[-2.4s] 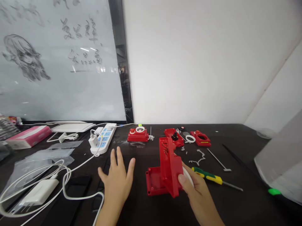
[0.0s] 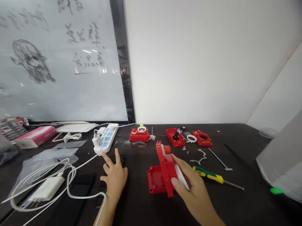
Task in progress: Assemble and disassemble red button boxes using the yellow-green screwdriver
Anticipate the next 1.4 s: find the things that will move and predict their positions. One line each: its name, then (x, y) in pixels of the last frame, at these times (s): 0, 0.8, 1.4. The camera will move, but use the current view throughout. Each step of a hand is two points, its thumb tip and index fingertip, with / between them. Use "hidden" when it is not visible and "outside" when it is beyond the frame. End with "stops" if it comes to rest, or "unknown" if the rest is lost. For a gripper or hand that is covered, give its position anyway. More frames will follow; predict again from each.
red button box lid: (168, 168) (162, 176) (159, 186)
white plastic ring: (182, 177) (177, 182) (178, 171)
left hand: (122, 164)/(116, 150) (150, 166)/(159, 160) (155, 171)/(156, 159)
right hand: (173, 176)/(170, 156) (170, 183)/(164, 162) (179, 169)/(171, 165)

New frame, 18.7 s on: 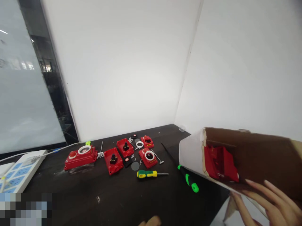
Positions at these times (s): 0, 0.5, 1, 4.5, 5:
white cardboard box: (238, 163) (256, 176) (251, 168) (242, 146) (218, 142)
right hand: (238, 194)/(241, 193) (247, 207)/(246, 205) (223, 163)/(223, 156) unknown

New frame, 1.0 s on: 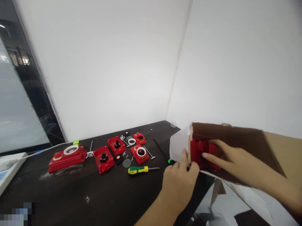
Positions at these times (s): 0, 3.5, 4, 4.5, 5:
assembled red button box with cord: hidden hidden hidden (182, 164) (143, 151)
white cardboard box: (226, 157) (221, 137) (202, 135) (172, 145) (172, 145)
left hand: (191, 168)/(192, 168) (190, 134)/(184, 123) (188, 124)/(181, 114) (145, 166)/(167, 188) (90, 208)/outside

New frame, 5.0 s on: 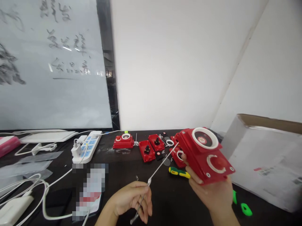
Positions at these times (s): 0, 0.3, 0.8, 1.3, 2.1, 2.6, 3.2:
assembled red button box with cord: (204, 155) (182, 157) (151, 178) (150, 179) (148, 189) (147, 196) (152, 191)
left hand: (150, 187)/(149, 202) (143, 173)/(148, 178) (138, 170)/(141, 183) (146, 200)/(143, 177) (142, 212)/(142, 181) (143, 201)/(142, 179) (147, 184)/(142, 196)
right hand: (215, 157)/(192, 150) (194, 162)/(177, 157) (155, 198)/(146, 179) (163, 195)/(154, 170) (159, 207)/(156, 175) (161, 183)/(155, 178) (162, 173)/(159, 170)

